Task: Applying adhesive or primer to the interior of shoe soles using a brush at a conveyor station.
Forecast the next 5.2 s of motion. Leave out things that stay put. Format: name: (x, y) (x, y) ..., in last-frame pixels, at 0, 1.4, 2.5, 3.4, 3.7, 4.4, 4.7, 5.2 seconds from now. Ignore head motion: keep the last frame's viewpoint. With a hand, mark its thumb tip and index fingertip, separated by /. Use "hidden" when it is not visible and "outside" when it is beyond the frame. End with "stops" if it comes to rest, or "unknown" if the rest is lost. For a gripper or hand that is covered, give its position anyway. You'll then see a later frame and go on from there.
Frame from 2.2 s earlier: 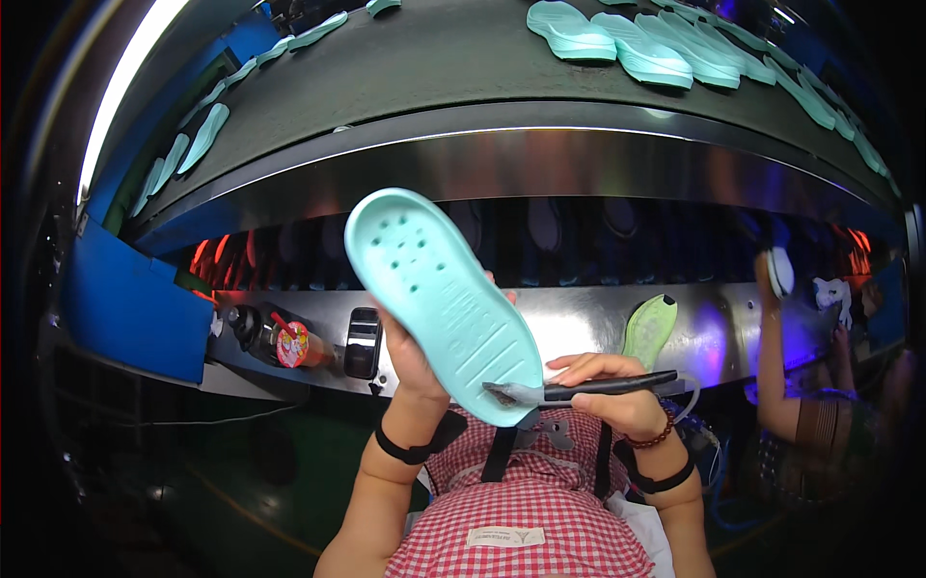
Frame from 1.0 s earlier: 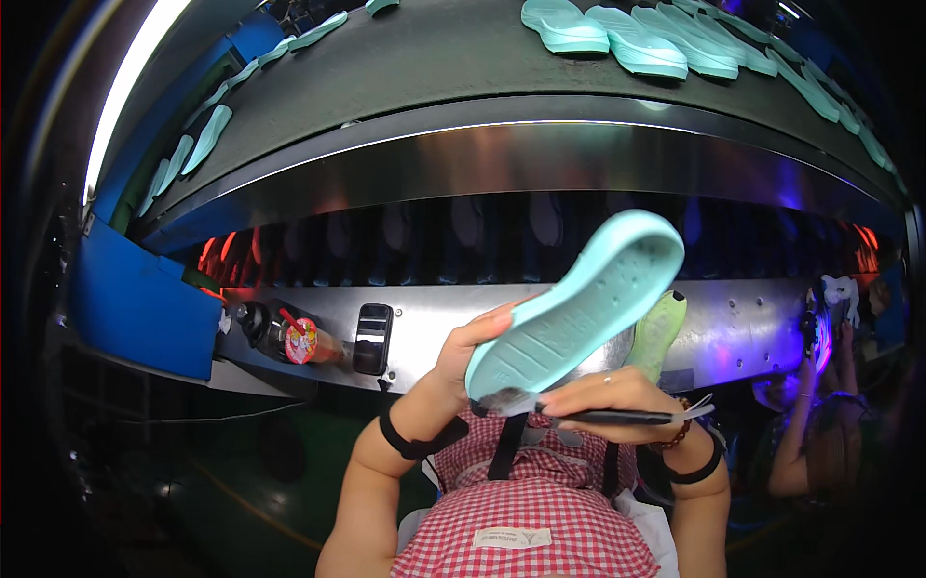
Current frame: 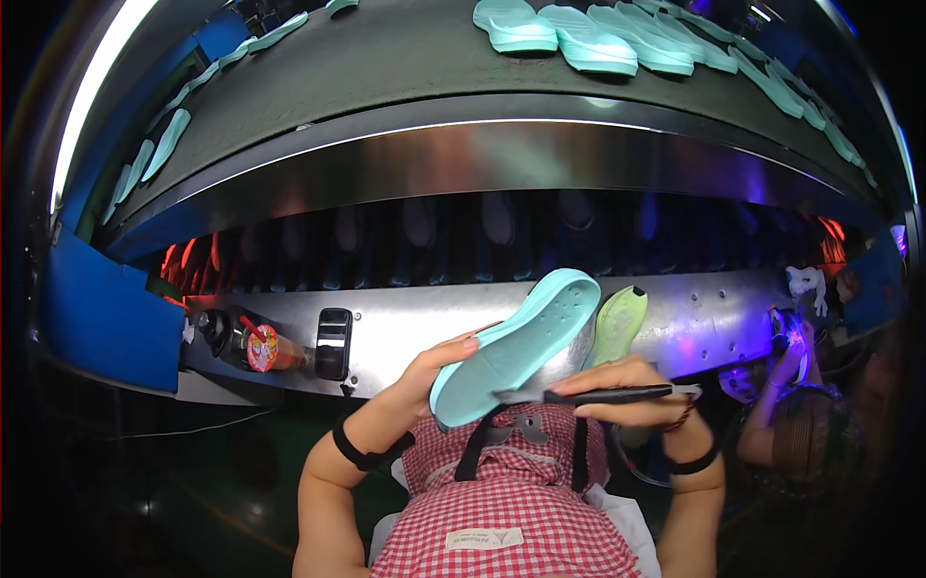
black-handled glue brush: (582, 396) (607, 349) (590, 337) (558, 385) (576, 397) (571, 390) (565, 365) (581, 415)
turquoise shoe sole: (517, 348) (197, 109) stops
turquoise shoe sole: (515, 26) (495, 13) (526, 354) (513, 353) (491, 334) (445, 305) (496, 278) (561, 345)
left hand: (479, 340)/(509, 329) (556, 93)/(525, 37) (463, 321)/(541, 325) (454, 318)/(519, 305) (427, 310)/(510, 292) (359, 318)/(447, 261) (422, 327)/(481, 296) (506, 347)/(537, 341)
right hand: (576, 413)/(558, 395) (608, 353)/(603, 335) (590, 340)/(585, 324) (543, 385)/(536, 367) (556, 407)/(545, 392) (561, 397)/(553, 381) (566, 377)/(553, 360) (571, 429)/(556, 416)

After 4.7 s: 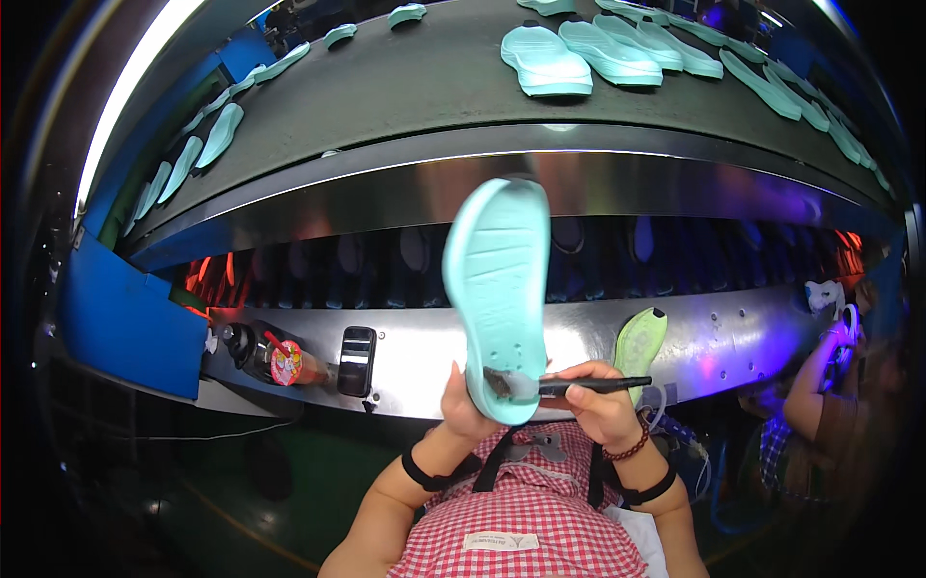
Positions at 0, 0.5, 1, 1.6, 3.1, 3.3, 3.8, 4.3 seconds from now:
black-handled glue brush: (567, 386) (580, 436) (601, 433) (581, 390) (568, 404) (567, 408) (582, 441) (611, 438)
turquoise shoe sole: (499, 299) (562, 365) (528, 380) (516, 386) (496, 295) (503, 284) (541, 288) (572, 373)
left hand: (428, 346)/(487, 317) (509, 367)/(543, 362) (481, 372)/(517, 373) (452, 340)/(532, 335) (438, 342)/(502, 305) (445, 333)/(509, 303) (475, 312)/(530, 299) (532, 361)/(553, 366)
right hand: (568, 398)/(555, 381) (571, 450)/(555, 436) (595, 439)/(573, 431) (565, 407)/(562, 385) (568, 410)/(559, 393) (558, 420)/(547, 402) (567, 453)/(555, 436) (602, 437)/(576, 437)

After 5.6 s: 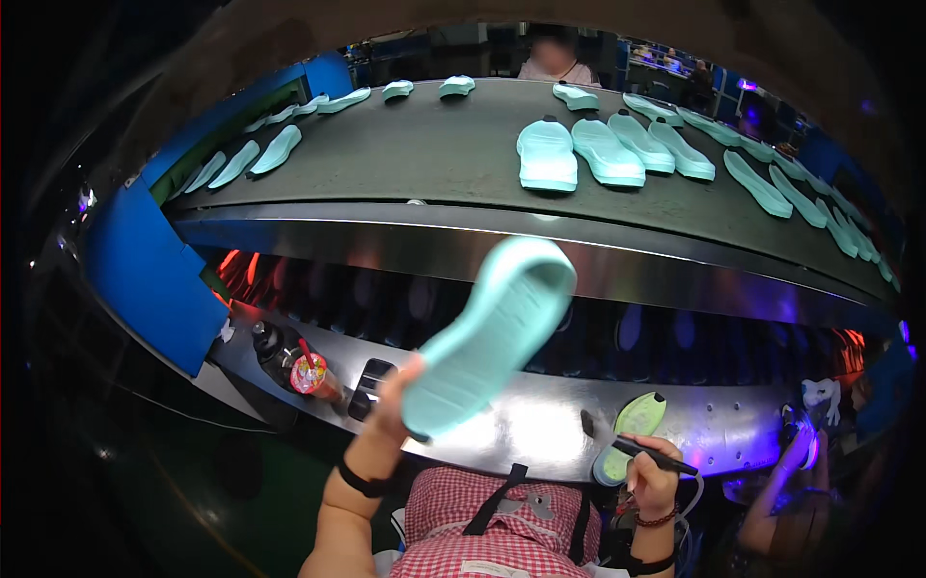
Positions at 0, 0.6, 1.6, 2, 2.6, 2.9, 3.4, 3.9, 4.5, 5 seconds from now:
black-handled glue brush: (637, 449) (638, 443) (617, 436) (620, 432) (629, 434) (630, 437) (637, 436) (642, 435) (628, 429) (595, 400)
turquoise shoe sole: (488, 338) (326, 146) stops
turquoise shoe sole: (547, 155) (547, 155) (547, 155) (547, 155) (547, 155) (547, 155) (525, 177) (502, 202) (563, 413) (577, 424)
left hand: (417, 358)/(467, 348) (542, 184)/(515, 144) unknown
right hand: (638, 459)/(634, 440) (635, 447)/(636, 434) (612, 436)/(609, 425) (614, 434)/(610, 422) (625, 436)/(622, 425) (627, 435)/(622, 426) (633, 435)/(631, 424) (640, 433)/(637, 423) (628, 435)/(627, 422) (589, 405)/(592, 392)

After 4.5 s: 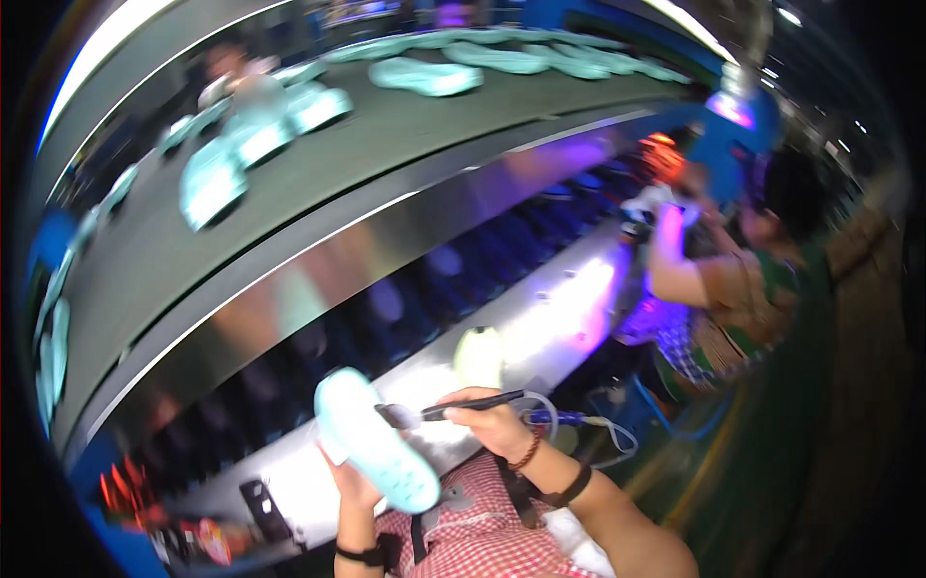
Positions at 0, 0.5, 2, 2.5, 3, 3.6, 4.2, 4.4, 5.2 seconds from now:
black-handled glue brush: (449, 409) (391, 408) (450, 459) (451, 472) (469, 483) (483, 477) (436, 445) (433, 495) (445, 452)
turquoise shoe sole: (373, 439) (400, 435) (299, 441) (340, 401) (424, 443) (374, 454) (365, 453) (341, 443) (295, 445)
left hand: (319, 440)/(367, 411) (347, 429)/(386, 400) (248, 471)/(287, 398) (322, 454)/(361, 413) (382, 446)/(414, 425) (316, 474)/(355, 455) (305, 446)/(365, 406) (295, 450)/(342, 407) (251, 460)/(294, 399)
right hand: (453, 415)/(442, 403) (389, 416)/(381, 403) (445, 473)/(424, 461) (446, 487)/(426, 479) (475, 490)/(454, 490) (479, 478)/(458, 476) (431, 461)/(416, 447) (435, 492)/(419, 485) (448, 479)/(428, 466)

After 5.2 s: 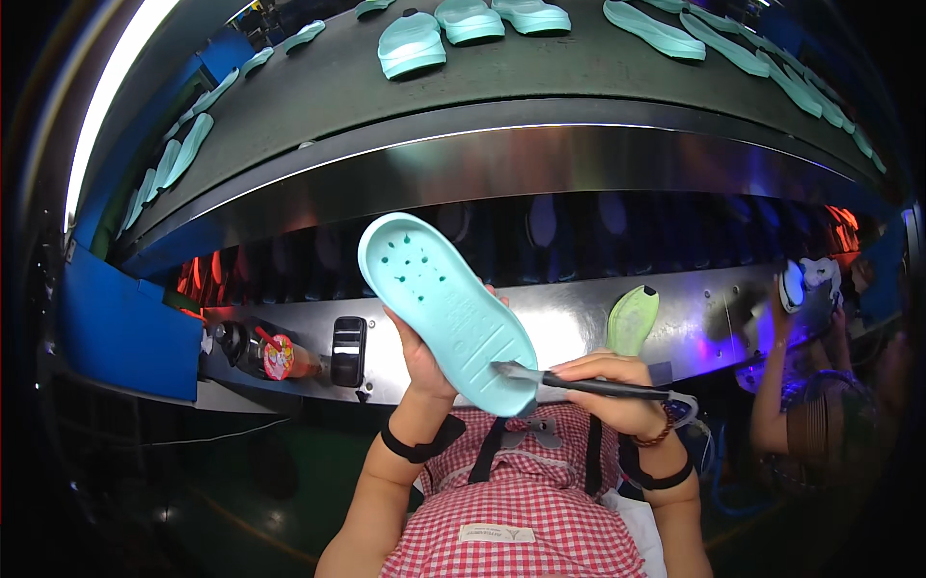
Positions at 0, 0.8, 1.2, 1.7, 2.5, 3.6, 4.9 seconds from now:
black-handled glue brush: (579, 384) (558, 410) (562, 440) (581, 431) (562, 386) (604, 364) (608, 350)
turquoise shoe sole: (449, 314) (485, 277) (521, 285) (547, 366) (548, 334) (309, 172) (221, 121)
turquoise shoe sole: (411, 45) (411, 45) (411, 45) (411, 45) (411, 45) (411, 45) (512, 343)
left hand: (378, 310)/(459, 270) (426, 323)/(492, 292) (454, 310)/(507, 297) (515, 351)/(539, 356) (495, 334)/(528, 329) (257, 224)/(310, 185) (458, 324)/(514, 319)
right hand: (564, 412)/(557, 391) (544, 420)/(534, 401) (549, 447)/(536, 430) (584, 433)/(555, 432) (559, 401)/(545, 382) (614, 369)/(603, 349) (603, 357)/(600, 339)

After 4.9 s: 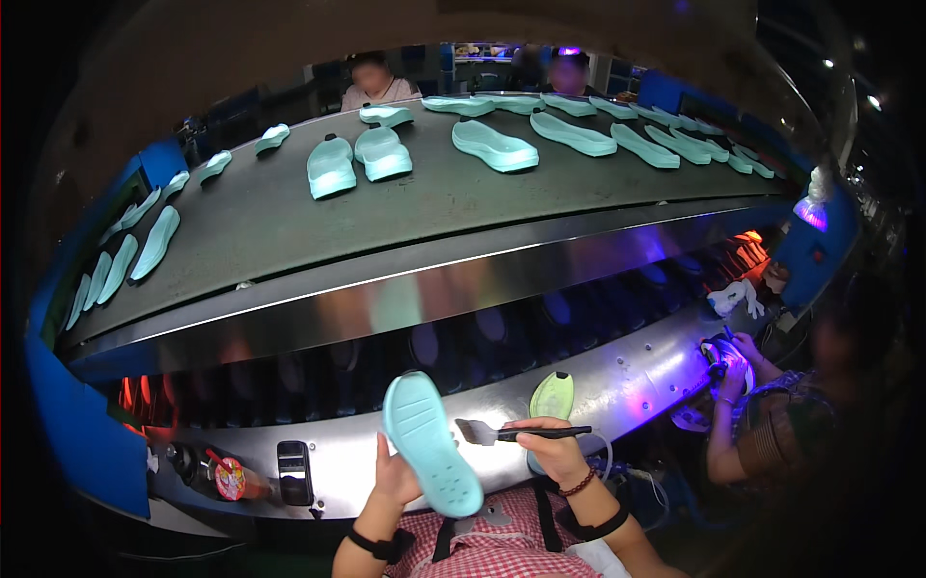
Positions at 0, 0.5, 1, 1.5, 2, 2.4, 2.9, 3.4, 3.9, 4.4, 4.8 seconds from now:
black-handled glue brush: (524, 432) (489, 408) (495, 487) (487, 446) (506, 453) (510, 481) (516, 481) (534, 496) (536, 476) (499, 447) (505, 468)
turquoise shoe sole: (431, 444) (461, 449) (422, 442) (439, 437) (389, 420) (387, 423) (454, 400) (488, 451) (451, 445) (449, 452) (425, 448)
left hand: (383, 435)/(433, 424) (406, 426)/(467, 414) (369, 429)/(421, 411) (377, 427)/(440, 405) (318, 433)/(378, 384) (312, 428)/(377, 381) (396, 436)/(443, 418) (443, 449)/(474, 446) (377, 447)/(416, 444) (390, 438)/(454, 420) (366, 437)/(424, 412)
right hand: (521, 440)/(514, 425) (484, 414)/(478, 403) (484, 490)/(472, 480) (481, 464)/(468, 450) (500, 479)/(488, 464) (503, 489)/(489, 478) (505, 499)/(487, 487) (535, 499)/(511, 500) (535, 486)/(520, 478) (492, 461)/(484, 447) (496, 482)/(486, 471)

